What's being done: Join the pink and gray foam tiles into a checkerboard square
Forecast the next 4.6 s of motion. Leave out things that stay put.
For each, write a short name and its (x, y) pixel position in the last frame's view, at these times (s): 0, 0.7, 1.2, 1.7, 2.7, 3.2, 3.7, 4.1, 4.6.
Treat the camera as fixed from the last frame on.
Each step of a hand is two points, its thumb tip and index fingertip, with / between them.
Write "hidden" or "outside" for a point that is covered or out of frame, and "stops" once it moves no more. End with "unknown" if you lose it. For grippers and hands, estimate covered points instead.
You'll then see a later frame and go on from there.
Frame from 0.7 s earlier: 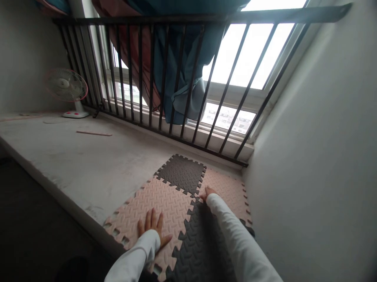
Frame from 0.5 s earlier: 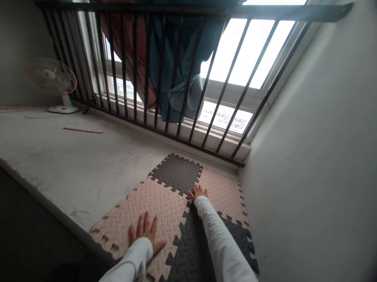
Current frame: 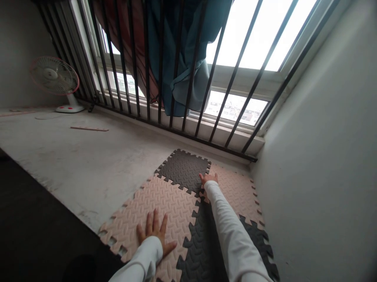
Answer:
left hand: (170, 243)/(165, 216) (170, 248)/(165, 217) (171, 243)/(165, 217) (172, 244)/(166, 215) outside/(155, 261) (151, 274)/(152, 264) (155, 272)/(152, 265) (157, 269)/(152, 262) (160, 253)/(154, 250)
right hand: (199, 175)/(204, 176) (199, 164)/(207, 162) (201, 163)/(208, 163) (204, 199)/(207, 195) outside/(246, 272) outside/(237, 264) outside/(237, 264) stops

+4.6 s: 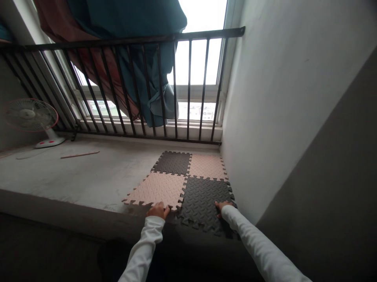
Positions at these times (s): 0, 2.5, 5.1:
pink foam tile: (158, 190) hidden (147, 201)
pink foam tile: (207, 166) (207, 166) (192, 144)
right hand: (220, 219)/(215, 203) (164, 236)/(165, 229) (198, 143)/(202, 147)

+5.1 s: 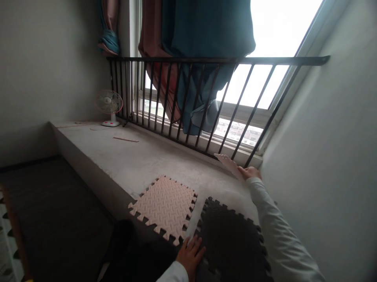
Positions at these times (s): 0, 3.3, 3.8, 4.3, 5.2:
pink foam tile: (230, 166) (129, 219) stops
gray foam tile: (231, 239) (186, 201) (169, 206) (166, 203) (163, 188)
right hand: (235, 167)/(239, 173) (168, 215)/(167, 218) (193, 241)/(197, 234) (179, 240)/(184, 239) (164, 214)/(179, 207)

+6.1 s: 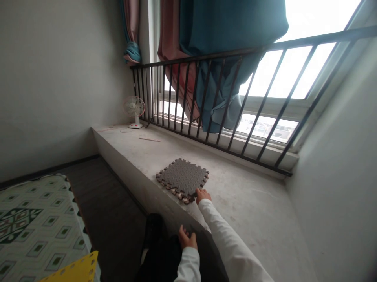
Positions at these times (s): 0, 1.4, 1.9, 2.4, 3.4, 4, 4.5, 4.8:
pink foam tile: (176, 209) (176, 209) (176, 209) (182, 178) (231, 216) (214, 201) (213, 204) (212, 204)
gray foam tile: (183, 176) (275, 250) (285, 253) stops
left hand: (190, 233)/(182, 223) (193, 236)/(186, 224) (195, 237)/(189, 227) (193, 236)/(189, 228) (199, 237)/(195, 228) (197, 236)/(192, 227) stops
right hand: (200, 198)/(196, 193) (261, 279)/(264, 254) (219, 234)/(215, 222) (190, 198)/(188, 191) (262, 248)/(253, 237) (232, 227)/(226, 221) (231, 231)/(225, 226) (229, 231)/(226, 228)

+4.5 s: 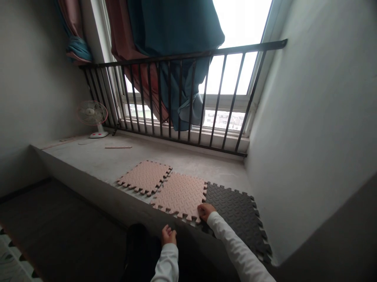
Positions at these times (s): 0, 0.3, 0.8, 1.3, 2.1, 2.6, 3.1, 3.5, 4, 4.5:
right hand: (202, 215)/(198, 211) (201, 215)/(199, 213) (202, 216)/(200, 214) (200, 215)/(198, 214) (200, 217)/(198, 220) (202, 214)/(200, 213) (204, 217)/(203, 209) (202, 217)/(202, 210) (202, 218)/(200, 207) (201, 217)/(203, 202)

